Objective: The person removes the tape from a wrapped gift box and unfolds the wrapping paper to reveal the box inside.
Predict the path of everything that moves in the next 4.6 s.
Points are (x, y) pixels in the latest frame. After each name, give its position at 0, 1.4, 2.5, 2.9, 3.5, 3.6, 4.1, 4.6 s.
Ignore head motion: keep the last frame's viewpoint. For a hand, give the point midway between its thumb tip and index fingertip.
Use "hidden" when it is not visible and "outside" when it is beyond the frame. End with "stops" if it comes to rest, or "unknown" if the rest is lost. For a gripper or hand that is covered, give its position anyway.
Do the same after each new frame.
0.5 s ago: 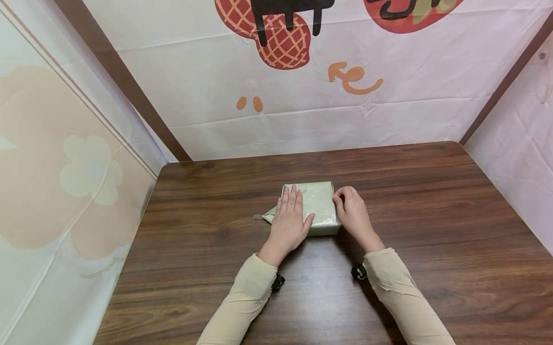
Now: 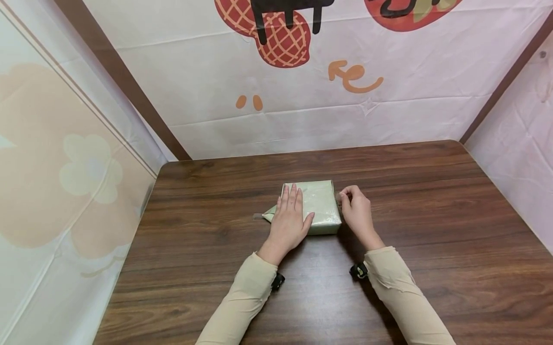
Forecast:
green and peach wrapping paper: (311, 206) (315, 204) (317, 201) (318, 202) (320, 203) (320, 202) (321, 203) (322, 210)
clear tape strip: (339, 199) (361, 204) hidden hidden hidden hidden hidden hidden
right hand: (330, 194) (360, 207) (314, 192) (313, 188) (316, 190) (316, 189) (317, 193) (325, 213)

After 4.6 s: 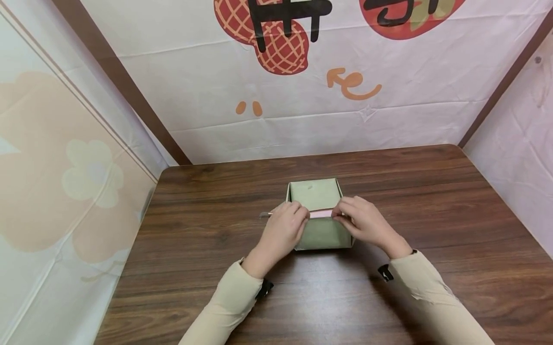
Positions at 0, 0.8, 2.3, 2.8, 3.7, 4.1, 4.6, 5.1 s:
green and peach wrapping paper: (318, 215) (318, 236) stops
left hand: (296, 218) (302, 276) unknown
right hand: (322, 217) (335, 272) (338, 281) (338, 280) (332, 230) (321, 225) (318, 224) (319, 212)

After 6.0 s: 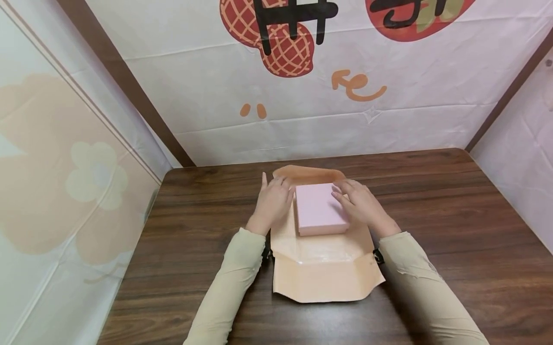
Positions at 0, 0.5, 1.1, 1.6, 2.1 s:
left hand: (282, 185) (278, 191) (280, 190) (281, 190) (279, 204)
right hand: (322, 188) (329, 182) (322, 190) (322, 185) (332, 199)

